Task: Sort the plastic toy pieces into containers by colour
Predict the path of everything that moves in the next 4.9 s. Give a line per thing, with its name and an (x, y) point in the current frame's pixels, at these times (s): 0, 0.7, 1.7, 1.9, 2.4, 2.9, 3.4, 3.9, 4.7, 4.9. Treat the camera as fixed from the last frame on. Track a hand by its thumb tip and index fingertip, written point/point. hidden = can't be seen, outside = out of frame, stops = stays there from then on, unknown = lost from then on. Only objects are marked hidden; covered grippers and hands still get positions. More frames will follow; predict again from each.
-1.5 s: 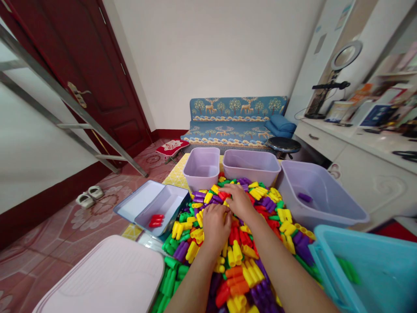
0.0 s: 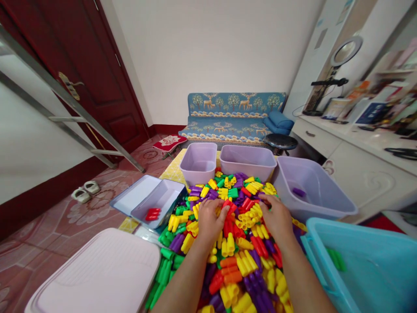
orange toy piece: hidden hidden (241, 210) (236, 211) (230, 206) (204, 159) stops
left hand: (227, 206)/(227, 204) (226, 206)/(227, 201) (237, 216)/(235, 205) (236, 215)/(236, 208) (227, 206)/(229, 200) (200, 161)/(206, 163) (228, 213)/(228, 199) (221, 214)/(226, 202) (221, 206)/(225, 195) (228, 211)/(237, 199)
right hand: (261, 202)/(257, 196) (242, 244)/(234, 236) (243, 214)/(244, 206) (240, 217)/(238, 209) (246, 215)/(242, 210) (242, 219)/(238, 215) (241, 220)/(236, 212) (236, 226)/(231, 211) (242, 219)/(242, 206) (245, 218)/(246, 205)

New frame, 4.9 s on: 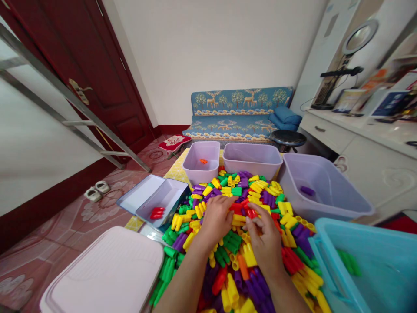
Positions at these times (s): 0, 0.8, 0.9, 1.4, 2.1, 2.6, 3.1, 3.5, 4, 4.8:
red three-prong toy piece: (237, 209) (183, 187) (181, 187) (178, 189) (174, 199) stops
left hand: (231, 211)/(240, 199) (187, 188)/(186, 190) (186, 188)/(184, 190) (191, 193)/(183, 183) (226, 211)/(231, 197) (222, 208)/(229, 200) (229, 205)/(229, 200) (230, 208)/(235, 203) (233, 210)/(238, 209) (232, 210)/(237, 208)
right hand: (248, 218)/(249, 205) (249, 220)/(249, 206) (248, 220)/(249, 206) (248, 220)/(247, 208) (248, 220)/(244, 211) (242, 223)/(239, 207) (243, 221)/(243, 216) (251, 217)/(252, 204) (263, 204)/(268, 192) (266, 202)/(269, 196)

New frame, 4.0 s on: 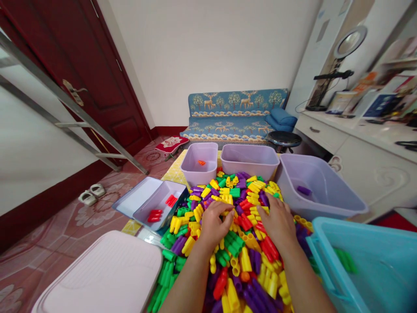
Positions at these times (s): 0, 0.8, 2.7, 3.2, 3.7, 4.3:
green three-prong toy piece: hidden hidden (347, 212) (354, 244) (363, 281) (363, 281)
right hand: (261, 204)/(266, 192) (264, 203)/(267, 197) (302, 224)/(360, 217) unknown

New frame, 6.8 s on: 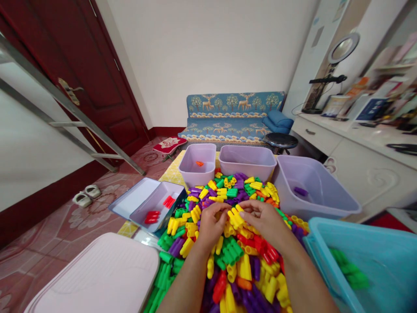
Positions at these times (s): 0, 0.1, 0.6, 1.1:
yellow three-prong toy piece: (237, 217) (238, 200) (230, 159) hidden
left hand: (226, 212)/(233, 209) (226, 211)/(233, 209) (226, 211)/(232, 209) (233, 217)/(237, 207)
right hand: (240, 210)/(238, 205) (242, 197)/(242, 192) (251, 203)/(249, 196) (241, 224)/(242, 202)

